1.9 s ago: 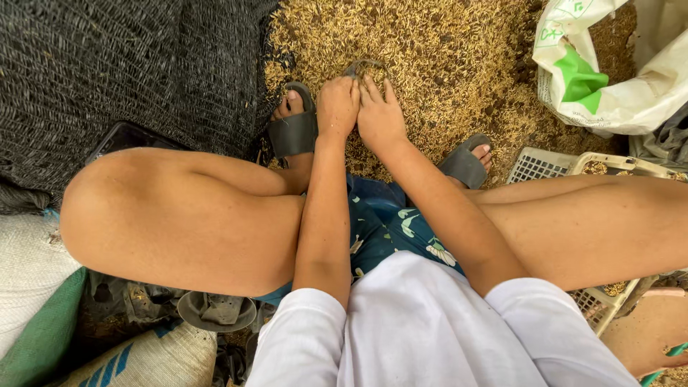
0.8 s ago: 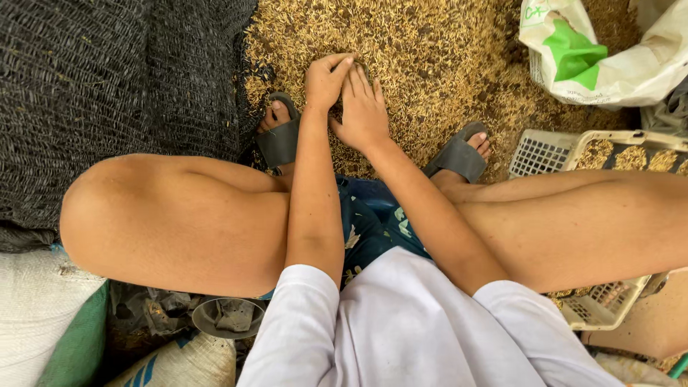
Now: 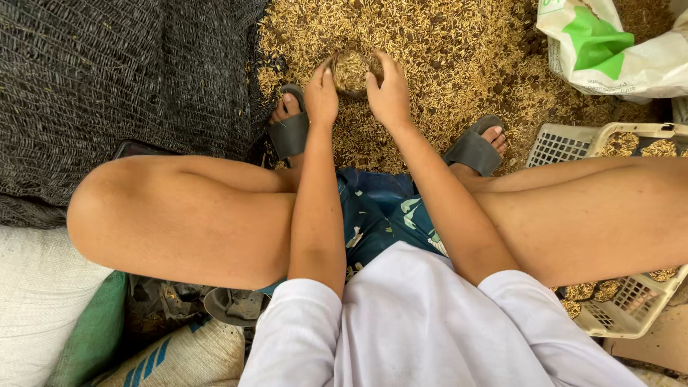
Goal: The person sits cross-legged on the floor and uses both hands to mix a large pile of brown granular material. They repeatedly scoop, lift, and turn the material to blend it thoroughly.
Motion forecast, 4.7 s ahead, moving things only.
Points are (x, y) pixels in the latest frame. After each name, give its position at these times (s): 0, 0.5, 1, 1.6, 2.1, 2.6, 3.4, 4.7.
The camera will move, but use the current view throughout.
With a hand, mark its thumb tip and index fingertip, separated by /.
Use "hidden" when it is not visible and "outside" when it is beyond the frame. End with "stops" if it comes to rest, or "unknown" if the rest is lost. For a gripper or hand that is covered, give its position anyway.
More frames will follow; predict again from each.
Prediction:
small black plastic seedling pot: (351, 74) (354, 84) (361, 89) (364, 91) (352, 84) (351, 71) (306, 67) (384, 86)
left hand: (331, 67)/(333, 58) (356, 63)/(358, 57) (346, 69)/(348, 61) (346, 67)/(345, 60) (348, 64)/(354, 58) (339, 54)/(336, 48) (288, 55)/(288, 46) (373, 63)/(367, 69)
right hand: (370, 78)/(376, 55) (346, 120)/(358, 71) (368, 96)/(355, 79) (377, 85)/(376, 77) (351, 124)/(351, 81) (391, 85)/(399, 60) (345, 113)/(352, 67) (411, 71)/(420, 64)

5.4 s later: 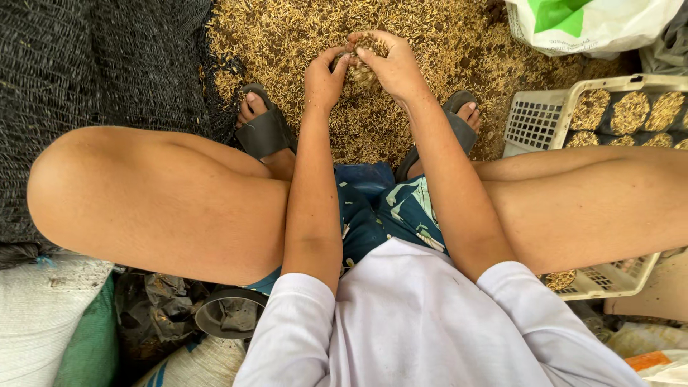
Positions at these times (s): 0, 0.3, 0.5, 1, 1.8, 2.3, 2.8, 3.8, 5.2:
small black plastic seedling pot: (357, 71) (352, 69) (359, 70) (347, 71) (345, 78) (342, 84) (352, 74) (346, 71) (344, 77)
left hand: (345, 53)/(344, 47) (338, 52)/(337, 51) (349, 56)/(345, 46) (323, 51)/(326, 48) (342, 85)/(332, 80) (332, 68)/(315, 68) (341, 66)/(335, 55) (349, 87)/(353, 67) (337, 64)/(328, 51)
right hand: (360, 46)/(361, 35) (358, 53)/(365, 61) (356, 64)/(358, 56) (351, 70)/(351, 55) unknown

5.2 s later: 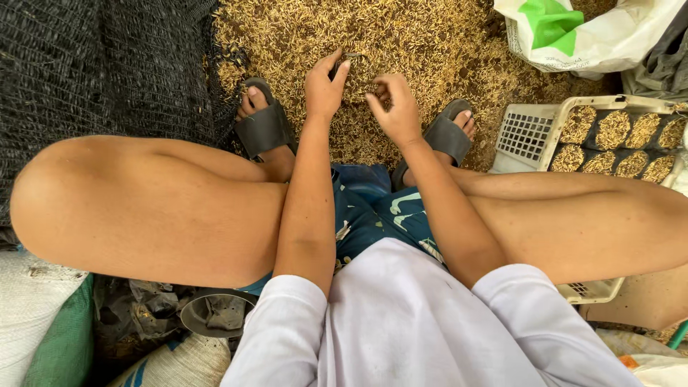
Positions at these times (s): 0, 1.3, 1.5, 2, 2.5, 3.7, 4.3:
left hand: (347, 61)/(338, 47) (336, 76)/(328, 81) (353, 50)/(347, 36) (353, 45)/(361, 41) (347, 47)/(353, 45) (334, 71)/(325, 77) (344, 52)/(335, 52)
right hand: (366, 97)/(373, 83) (356, 93)/(355, 64) (367, 78)/(380, 74) (345, 101)/(364, 58) (357, 102)/(356, 61) (353, 83)/(353, 80) (388, 75)/(397, 55)

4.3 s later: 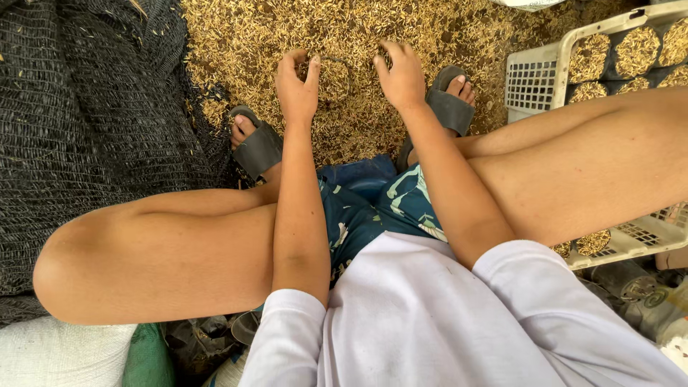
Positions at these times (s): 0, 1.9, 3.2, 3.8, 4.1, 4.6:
left hand: (314, 57)/(308, 58) (286, 60)/(257, 56) (294, 76)/(290, 70) (305, 90)/(299, 69) (296, 70)/(291, 61) (323, 62)/(318, 52)

